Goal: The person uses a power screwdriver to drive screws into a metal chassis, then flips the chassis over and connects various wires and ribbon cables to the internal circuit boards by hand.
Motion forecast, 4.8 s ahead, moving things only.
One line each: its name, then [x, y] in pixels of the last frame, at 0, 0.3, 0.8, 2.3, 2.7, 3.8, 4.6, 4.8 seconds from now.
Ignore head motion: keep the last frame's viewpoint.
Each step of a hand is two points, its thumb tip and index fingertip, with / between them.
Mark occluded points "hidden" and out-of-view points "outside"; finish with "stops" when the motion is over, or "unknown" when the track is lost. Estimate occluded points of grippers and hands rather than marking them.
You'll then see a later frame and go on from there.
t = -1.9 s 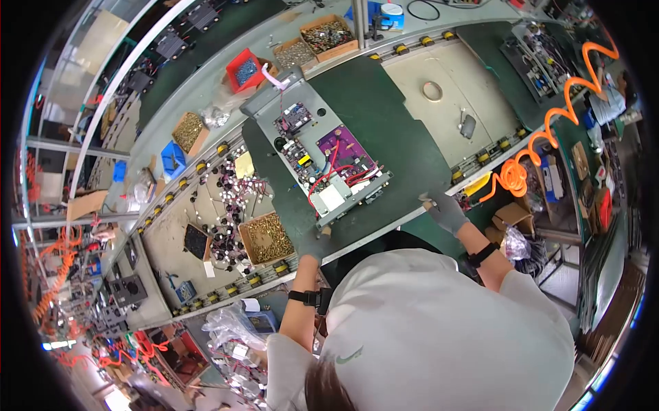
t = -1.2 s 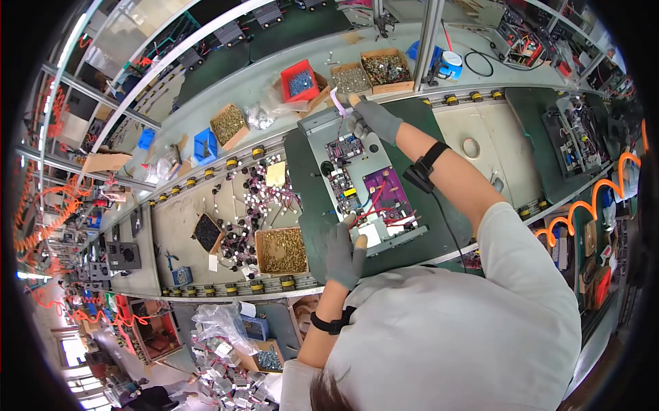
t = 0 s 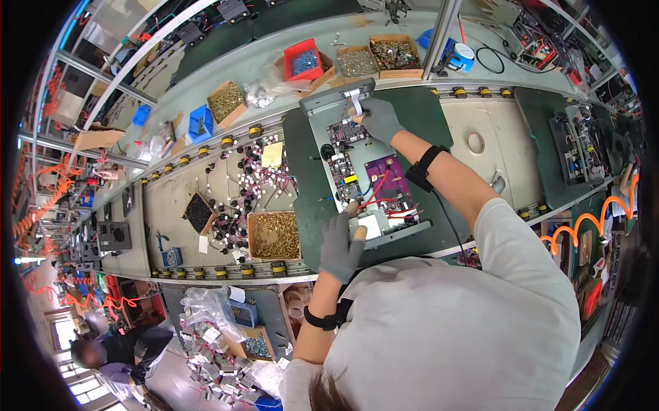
short white ribbon cable: [356, 103] [357, 103] [356, 103] [347, 111] [340, 109] [350, 109] [356, 105] [356, 105]
long narrow white cable: [404, 214] [404, 214] [404, 214] [404, 214] [404, 214] [404, 214] [406, 183] [429, 178]
left hand: [361, 230]/[351, 208] [339, 183]/[329, 163] [354, 142]/[338, 117] [353, 142]/[341, 123] [329, 130]/[327, 122] [353, 91]/[343, 80] [398, 228]/[395, 217] [404, 232]/[401, 226]
right hand: [354, 118]/[353, 109] [352, 118]/[352, 112] [360, 118]/[358, 112] [354, 106]/[355, 106] [354, 116]/[357, 111] [381, 236]/[379, 223] [405, 186]/[401, 192] [442, 161]/[430, 163]

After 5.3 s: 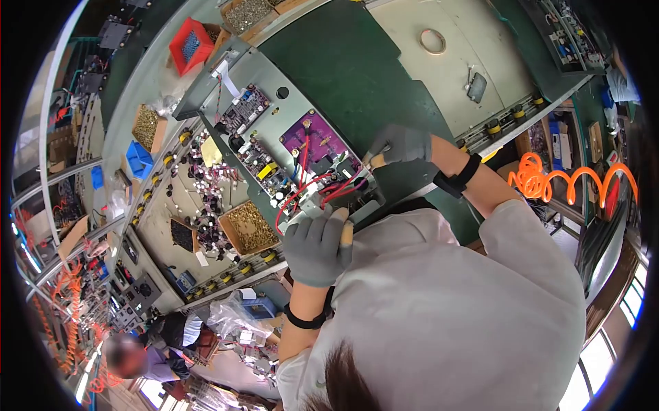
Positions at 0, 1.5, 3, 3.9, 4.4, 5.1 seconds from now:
gray metal chassis with circuit boards: [280, 140] [279, 133] [275, 149] [256, 170] [258, 171] [271, 157]
long narrow white cable: [369, 163] [363, 170] [348, 177] [361, 191] [361, 180] [351, 178]
right hand: [378, 160]/[370, 158] [367, 172]/[361, 172] [381, 178]/[359, 184] [377, 179]/[360, 186] [387, 170]/[372, 174] [377, 165]/[356, 174]

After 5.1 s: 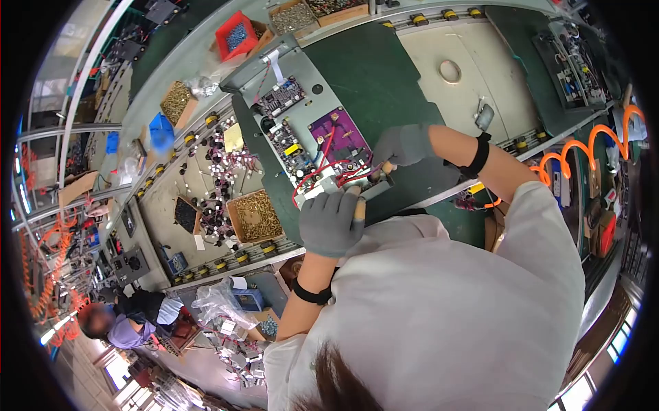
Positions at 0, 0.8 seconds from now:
right hand: [389, 165]/[370, 170] [391, 168]/[384, 169]

